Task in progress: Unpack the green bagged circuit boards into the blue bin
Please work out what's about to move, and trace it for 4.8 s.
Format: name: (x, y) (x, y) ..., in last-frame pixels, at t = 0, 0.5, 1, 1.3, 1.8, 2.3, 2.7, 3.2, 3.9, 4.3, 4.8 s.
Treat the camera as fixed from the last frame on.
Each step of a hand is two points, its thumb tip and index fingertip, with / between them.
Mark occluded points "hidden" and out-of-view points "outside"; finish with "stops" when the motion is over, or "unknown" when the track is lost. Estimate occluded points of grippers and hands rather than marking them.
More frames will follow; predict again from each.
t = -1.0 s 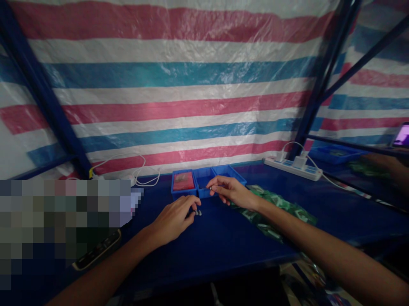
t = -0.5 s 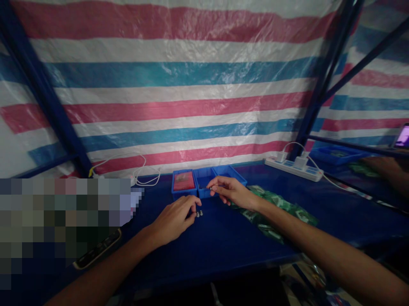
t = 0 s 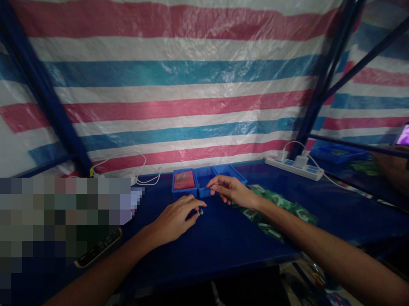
small dark component: (212, 187) (211, 188) (211, 188) (211, 189) (217, 175) (221, 175) (217, 174) (215, 182) hidden hidden hidden
left hand: (197, 215)/(207, 208) (198, 213)/(196, 214) (198, 213)/(194, 212) stops
right hand: (211, 188)/(208, 187) (211, 188)/(208, 187) (212, 188)/(209, 185) (211, 191)/(212, 187) (219, 176)/(215, 175) (222, 172)/(223, 182) (219, 174)/(215, 174) (214, 184)/(216, 178) (218, 175)/(214, 175) (218, 175)/(216, 173) (214, 187)/(214, 184)

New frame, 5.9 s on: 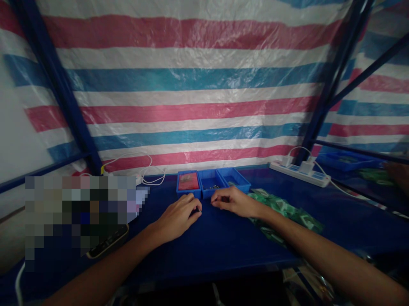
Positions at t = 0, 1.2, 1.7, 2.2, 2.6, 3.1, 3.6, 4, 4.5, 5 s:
small metallic component: hidden (198, 211) (203, 213) (211, 210) hidden hidden hidden hidden hidden hidden
right hand: (213, 204)/(214, 207) (212, 209)/(212, 209) (212, 210)/(212, 209) (213, 207)/(213, 207) (215, 211)/(215, 211) (220, 207)/(217, 204) (218, 202)/(219, 199) (217, 193)/(218, 194) (220, 180)/(223, 189) (220, 184)/(223, 188)

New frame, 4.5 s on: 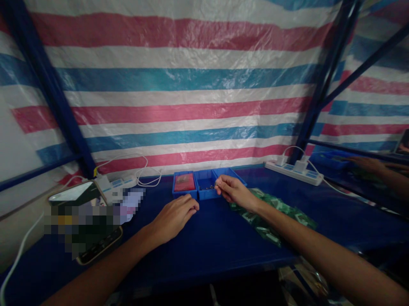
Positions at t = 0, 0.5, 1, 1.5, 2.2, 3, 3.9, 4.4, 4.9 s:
right hand: (216, 181)/(219, 190) (215, 184)/(219, 188) (220, 176)/(223, 185) (219, 176)/(226, 189) (219, 176)/(225, 189) (213, 187)/(221, 185) (217, 179)/(217, 177) (214, 185)/(218, 182) (217, 179)/(213, 180)

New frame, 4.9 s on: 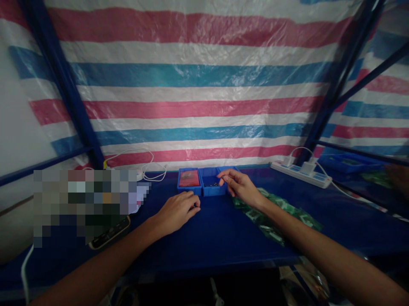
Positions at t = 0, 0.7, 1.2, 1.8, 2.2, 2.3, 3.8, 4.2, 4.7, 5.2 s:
left hand: (199, 209)/(198, 209) (199, 209)/(198, 209) (199, 208)/(199, 209) (199, 205)/(201, 208) (198, 206)/(192, 205) (198, 206)/(190, 206) (198, 206)/(198, 198) stops
right hand: (222, 176)/(219, 177) (218, 184)/(223, 180) (224, 174)/(222, 173) (220, 181)/(218, 179) (223, 180)/(219, 175) (223, 179)/(219, 173) (219, 184)/(217, 186) (224, 175)/(220, 173) (223, 177)/(225, 175) (227, 172)/(222, 172)

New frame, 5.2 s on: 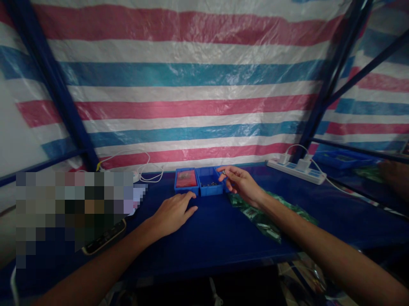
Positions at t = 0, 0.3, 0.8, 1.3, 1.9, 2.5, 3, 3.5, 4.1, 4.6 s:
pile of green bagged circuit boards: (270, 213) (270, 213) (270, 213) (270, 213) (267, 212) (250, 213) (231, 214) stops
left hand: (196, 207)/(196, 198) (196, 207)/(196, 199) (196, 207)/(196, 198) (196, 207)/(196, 199) (203, 210)/(204, 204) (212, 221)/(212, 211) (230, 238)/(222, 214) (229, 237)/(227, 217) (224, 232)/(230, 205) (225, 230)/(228, 206)
right hand: (224, 171)/(219, 171) (225, 169)/(220, 170) (218, 181)/(218, 178) (224, 173)/(221, 171) (248, 218)/(241, 193) (234, 210)/(237, 199) (222, 212)/(227, 208) (229, 216)/(228, 203) (235, 216)/(229, 197) (237, 229)/(228, 203)

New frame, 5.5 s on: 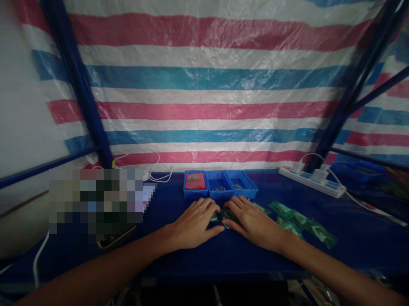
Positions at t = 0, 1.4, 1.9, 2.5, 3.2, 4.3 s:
pile of green bagged circuit boards: (227, 218) (236, 217) stops
left hand: (224, 229)/(222, 217) (211, 195)/(209, 200) (216, 201)/(214, 199) (215, 201)/(212, 202) stops
right hand: (223, 220)/(224, 213) (220, 197)/(222, 197) (220, 198)/(222, 200) (221, 198)/(221, 202) (218, 204)/(222, 207) (222, 199)/(222, 203)

